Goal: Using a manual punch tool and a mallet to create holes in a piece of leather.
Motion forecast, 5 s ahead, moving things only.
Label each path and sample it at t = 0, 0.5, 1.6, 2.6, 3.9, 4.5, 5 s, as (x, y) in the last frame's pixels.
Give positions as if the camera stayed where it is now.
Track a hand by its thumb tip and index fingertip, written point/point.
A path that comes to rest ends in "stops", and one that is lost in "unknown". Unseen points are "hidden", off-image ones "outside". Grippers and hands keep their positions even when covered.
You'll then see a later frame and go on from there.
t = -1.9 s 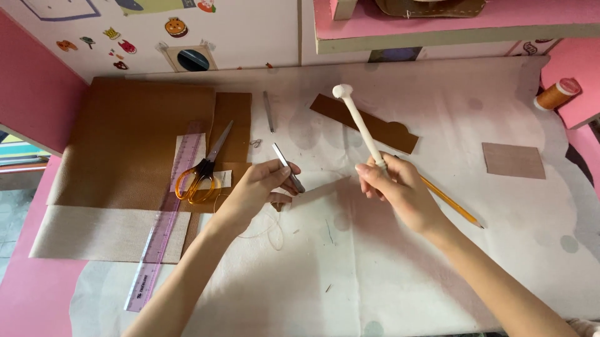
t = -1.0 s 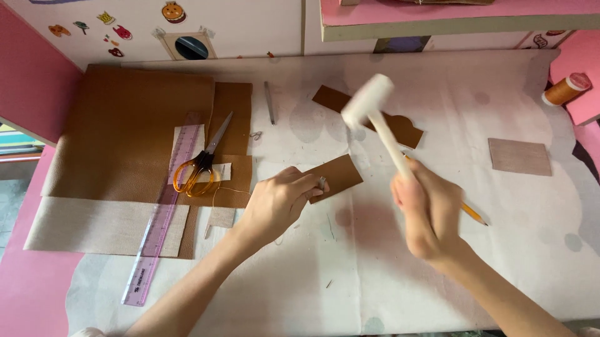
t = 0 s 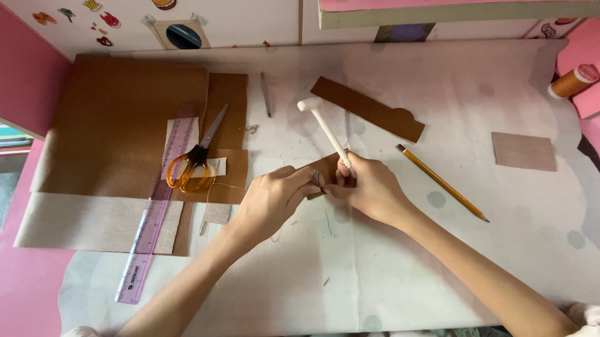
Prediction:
white mallet: (331, 139) (323, 136) (323, 136) (331, 134) (416, 151) (541, 209) (423, 165)
right hand: (330, 190)/(350, 179) (324, 192)/(342, 178) (322, 192)/(340, 180) (332, 176)/(347, 179) (444, 212)/(452, 213) (445, 207)/(438, 204) (451, 211)/(453, 218)

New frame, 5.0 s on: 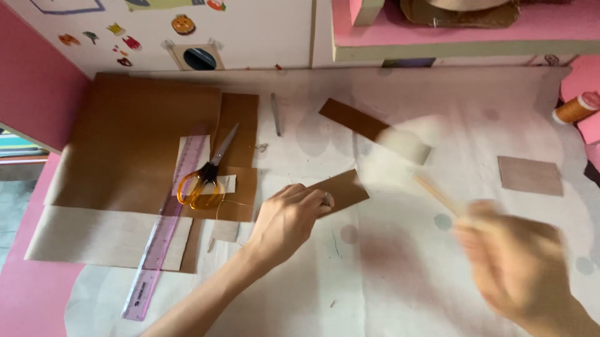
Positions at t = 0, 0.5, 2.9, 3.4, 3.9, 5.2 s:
white mallet: (436, 192) (564, 133) hidden (523, 182) stops
metal punch tool: (326, 200) (307, 180) (322, 186) (325, 183) (327, 189) hidden
left hand: (324, 201)/(320, 208) (307, 185)/(317, 191) (326, 191)/(322, 195) (325, 192)/(318, 191) (329, 196)/(325, 191) (234, 195)/(234, 195)
right hand: (462, 235)/(463, 241) (569, 174)/(568, 194) unknown

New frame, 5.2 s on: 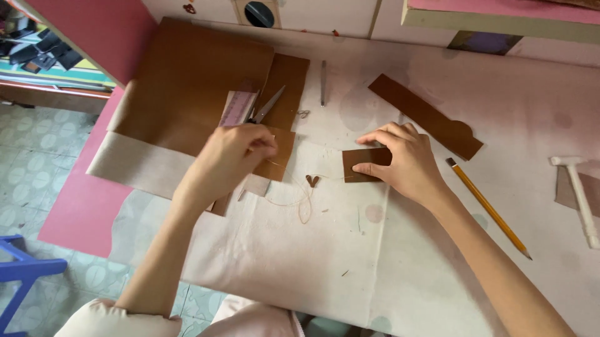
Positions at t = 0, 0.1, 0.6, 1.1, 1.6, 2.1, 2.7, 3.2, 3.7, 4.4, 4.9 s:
small brown leather rectangle: (367, 165) (366, 166) (374, 174) (379, 176) (387, 169) (390, 168) (388, 170) (385, 177) (382, 170) (373, 178) (381, 179)
needle with tan thread: hidden (257, 161) (268, 147) (268, 151) (340, 147) (364, 171) (361, 170) (360, 167) (352, 162) (344, 161) (264, 93)
left hand: (268, 154)/(268, 154) (251, 146)/(246, 153) (268, 155)/(258, 153) (262, 156)/(253, 156) (337, 153)/(345, 147) (353, 176)/(359, 177) (351, 176)/(357, 175) (351, 176)/(359, 174) (347, 166)/(350, 167) (344, 154)/(351, 163) (261, 99)/(264, 104)
right hand: (354, 167)/(361, 144) (353, 170)/(361, 146) (358, 172)/(366, 163) (367, 170)/(372, 167) (373, 162)/(375, 163) (373, 166)/(375, 158) (376, 169)/(378, 162) (373, 167)/(367, 162) (369, 170)/(362, 164) (355, 174)/(358, 180) (363, 171)/(367, 178)

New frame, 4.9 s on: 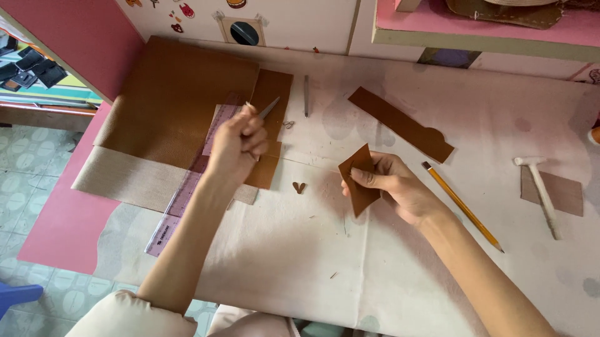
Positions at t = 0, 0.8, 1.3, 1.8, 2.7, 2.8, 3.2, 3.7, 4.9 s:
small brown leather rectangle: (360, 180) (378, 170) (381, 171) (370, 175) (367, 182) (368, 182) (367, 181) (372, 193) (368, 187)
needle with tan thread: (248, 105) (195, 87) (253, 104) (350, 166) (348, 168) (348, 168) (344, 167) (359, 180) (354, 174)
left hand: (246, 111)/(249, 115) (188, 97)/(189, 95) (238, 116)/(250, 99) (336, 172)/(347, 168) (333, 169)/(345, 169) (332, 168)/(344, 169) (331, 166)/(342, 170) (349, 185)/(360, 182) (341, 178)/(353, 178)
right hand: (343, 173)/(348, 179) (373, 150)/(363, 159) (374, 148)/(366, 161) (365, 157)/(356, 167) (352, 164)/(353, 169) (352, 165)/(353, 169) (351, 167)/(353, 171) (366, 177)/(364, 180) (360, 166)/(352, 176)

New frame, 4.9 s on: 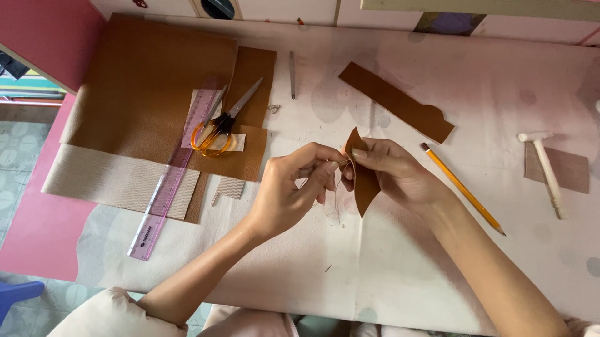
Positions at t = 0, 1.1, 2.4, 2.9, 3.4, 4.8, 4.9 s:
small brown leather rectangle: (362, 173) (357, 170) (360, 159) (355, 172) (355, 169) (360, 152) (351, 157)
needle with tan thread: (345, 160) (336, 159) (333, 158) (330, 163) (336, 156) (334, 149) (330, 149)
left hand: (332, 165)/(344, 165) (324, 158)/(337, 162) (323, 162)/(337, 158) (326, 163)/(327, 153) (337, 158)/(336, 158) (324, 150)/(335, 152) (323, 148)/(331, 153)
right hand: (352, 151)/(344, 162) (340, 157)/(337, 166) (348, 150)/(349, 159) (333, 160)/(336, 167) (338, 157)/(335, 155) (349, 138)/(349, 138) (337, 146)/(339, 148)

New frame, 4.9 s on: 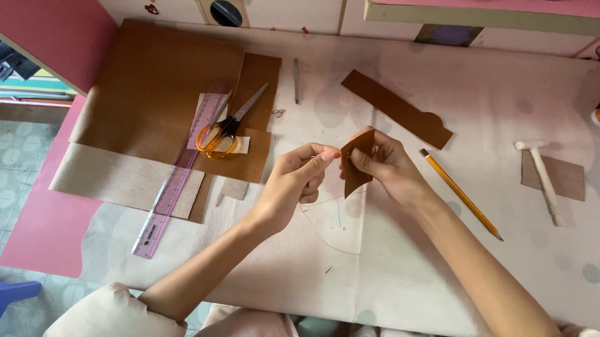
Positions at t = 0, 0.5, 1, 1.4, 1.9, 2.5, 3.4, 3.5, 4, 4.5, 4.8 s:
small brown leather rectangle: (357, 162) (348, 176) (361, 154) (350, 159) (347, 163) (362, 158) (359, 158) (359, 158) (355, 162) (348, 174) (349, 172)
needle with tan thread: (337, 154) (331, 157) (337, 165) (338, 164) (332, 165) (353, 234) (324, 145) (327, 145) (330, 153) (330, 165) (330, 162)
left hand: (330, 153)/(337, 158) (327, 153)/(330, 161) (330, 159)/(336, 163) (341, 168)/(339, 163) (334, 169)/(337, 166) (352, 231)/(354, 229) (314, 151)/(325, 148) (317, 152)/(325, 150) (323, 157)/(326, 158) (330, 162)/(318, 142) (333, 159)/(326, 158)
right hand: (344, 151)/(345, 153) (342, 157)/(338, 170) (352, 145)/(354, 146) (338, 152)/(340, 154) (331, 157)/(334, 154) (351, 144)/(356, 152) (348, 148)/(350, 152) (350, 151)/(351, 151) (342, 152)/(343, 152) (334, 166)/(332, 174) (338, 166)/(339, 171)

